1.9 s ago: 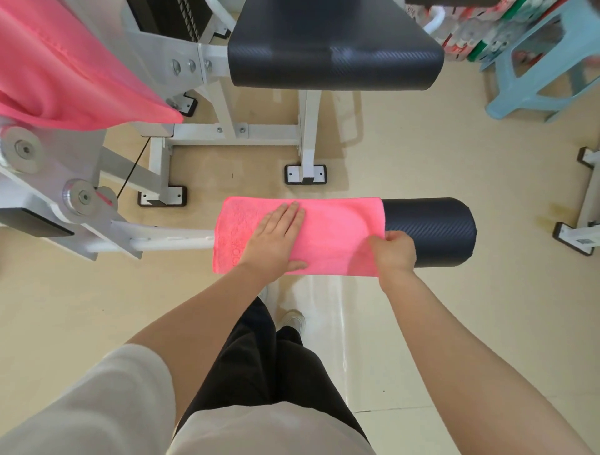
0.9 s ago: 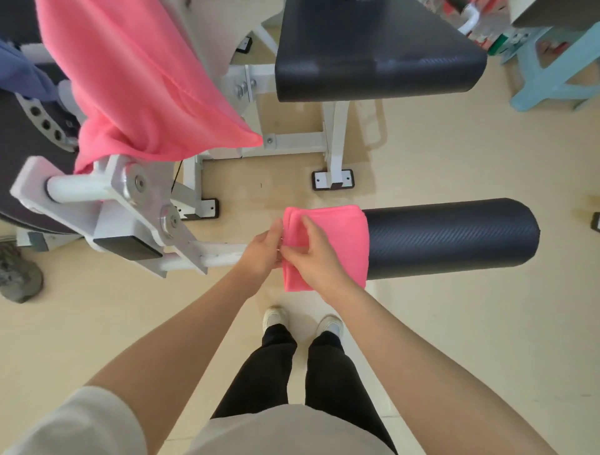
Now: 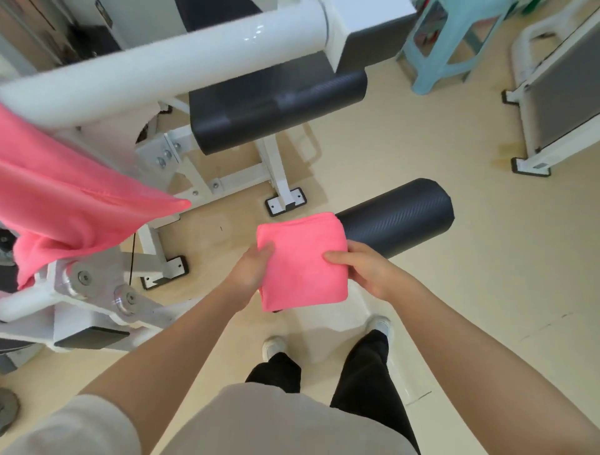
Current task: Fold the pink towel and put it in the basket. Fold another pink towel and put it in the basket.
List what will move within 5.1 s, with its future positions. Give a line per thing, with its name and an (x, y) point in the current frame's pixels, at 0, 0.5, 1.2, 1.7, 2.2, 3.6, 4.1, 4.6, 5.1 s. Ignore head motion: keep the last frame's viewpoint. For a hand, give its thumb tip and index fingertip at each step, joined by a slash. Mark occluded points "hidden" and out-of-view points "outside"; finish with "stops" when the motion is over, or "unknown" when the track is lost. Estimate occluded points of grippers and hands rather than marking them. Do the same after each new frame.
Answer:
pink towel: (302, 262) (503, 196) outside outside outside outside outside outside outside
left hand: (273, 241)/(278, 242) (470, 169)/(480, 173) (576, 42)/(591, 49) outside outside outside outside outside outside
right hand: (321, 254)/(317, 249) (553, 163)/(530, 169) outside outside outside outside outside outside outside

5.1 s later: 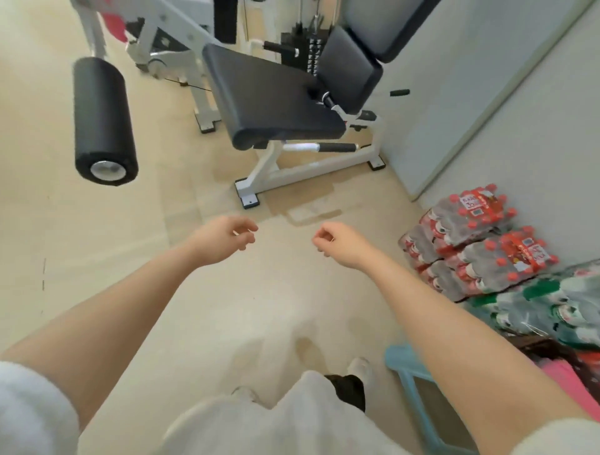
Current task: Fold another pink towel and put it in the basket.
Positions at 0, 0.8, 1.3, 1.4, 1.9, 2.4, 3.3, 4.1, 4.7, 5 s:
pink towel: (114, 25) (114, 25) (114, 25) (114, 25) (114, 25) (114, 25) (119, 18) (101, 39) (46, 46) (74, 19)
left hand: (249, 234)/(257, 232) (52, 102)/(57, 97) outside outside outside outside outside outside outside outside
right hand: (313, 241)/(312, 244) (125, 112)/(131, 121) (28, 62)/(31, 69) (2, 51)/(6, 59) outside/(28, 1) outside outside outside outside outside

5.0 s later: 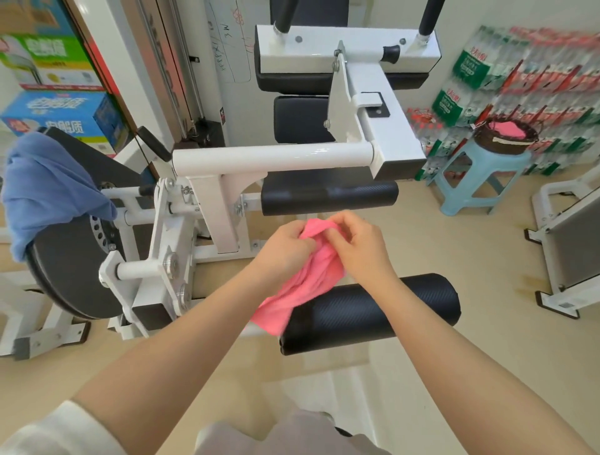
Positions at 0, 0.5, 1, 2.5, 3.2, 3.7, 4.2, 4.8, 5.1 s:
pink towel: (305, 274) (343, 263) (351, 292) (371, 294) (362, 257) (364, 296) (380, 289) (355, 272) (365, 277)
left hand: (310, 240)/(324, 231) (269, 250)/(274, 251) (370, 228)/(370, 238) (384, 261)/(371, 260) (364, 186)/(377, 193) (360, 240)/(350, 251) (349, 234)/(363, 206) (361, 211)/(370, 215) (380, 217)/(395, 230)
right hand: (325, 226)/(321, 225) (397, 204)/(382, 214) (371, 248)/(363, 230) (375, 243)/(367, 242) (417, 246)/(402, 242) (396, 241)/(390, 253) (400, 234)/(391, 220) (390, 243)/(388, 236) (379, 245)/(390, 244)

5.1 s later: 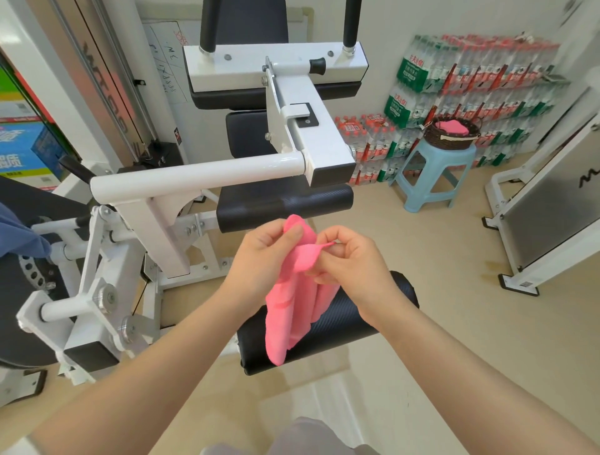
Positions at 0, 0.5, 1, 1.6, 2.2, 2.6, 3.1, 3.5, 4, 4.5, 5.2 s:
pink towel: (296, 286) (302, 307) (291, 273) (286, 301) (278, 273) (284, 259) (275, 231) (302, 284) (331, 335) (320, 325) (315, 318)
left hand: (301, 224)/(315, 236) (320, 244)/(317, 255) (274, 204)/(292, 214) (248, 196)/(247, 219) (198, 230)/(219, 229) (219, 216)/(235, 219) (218, 223)/(232, 222) (244, 283)/(255, 283) (270, 380)/(281, 382) (257, 342)/(265, 345) (255, 308)/(254, 312)
right hand: (303, 253)/(311, 250) (304, 238)/(334, 266) (311, 241)/(327, 256) (320, 284)/(324, 292) (333, 247)/(344, 253) (331, 223)/(332, 223) (339, 220)/(333, 215) (362, 285)/(363, 285) (404, 356)/(400, 355) (392, 320)/(382, 317) (284, 319)/(281, 312)

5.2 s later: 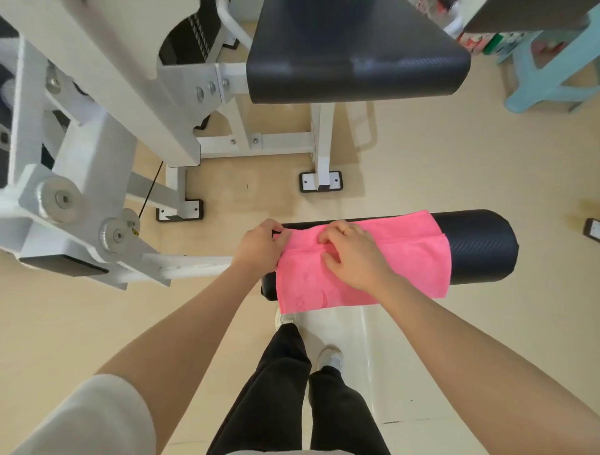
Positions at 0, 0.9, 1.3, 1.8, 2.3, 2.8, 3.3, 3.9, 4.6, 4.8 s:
pink towel: (366, 261) (354, 261) (357, 254) (354, 255) (354, 259) (357, 261) (356, 256) (361, 258) (316, 257) (310, 256)
left hand: (286, 229)/(285, 233) (308, 259)/(291, 253) (305, 249)/(302, 248) (284, 216)/(286, 230) (285, 278)/(285, 279) (323, 271)/(314, 241) (350, 289)/(355, 223) (350, 289)/(355, 217) (252, 222)/(274, 245) (272, 225)/(272, 249)
right hand: (324, 252)/(320, 241) (395, 255)/(400, 240) (426, 232)/(423, 231) (428, 209)/(439, 207) (433, 271)/(433, 277) (397, 260)/(400, 243) (418, 249)/(448, 227) (423, 251)/(420, 249) (272, 254)/(282, 220) (263, 258)/(281, 219)

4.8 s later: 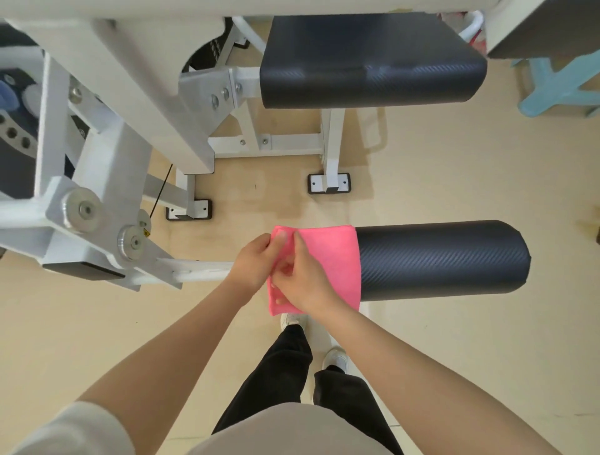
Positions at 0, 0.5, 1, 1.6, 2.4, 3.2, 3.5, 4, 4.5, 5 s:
pink towel: (321, 265) (316, 274) (431, 282) outside outside outside outside outside outside outside
left hand: (284, 233)/(283, 257) (275, 247)/(270, 237) (352, 222)/(346, 209) outside outside outside outside outside outside outside
right hand: (274, 267)/(293, 227) (346, 262)/(358, 260) (418, 267)/(419, 263) outside outside outside outside outside outside outside

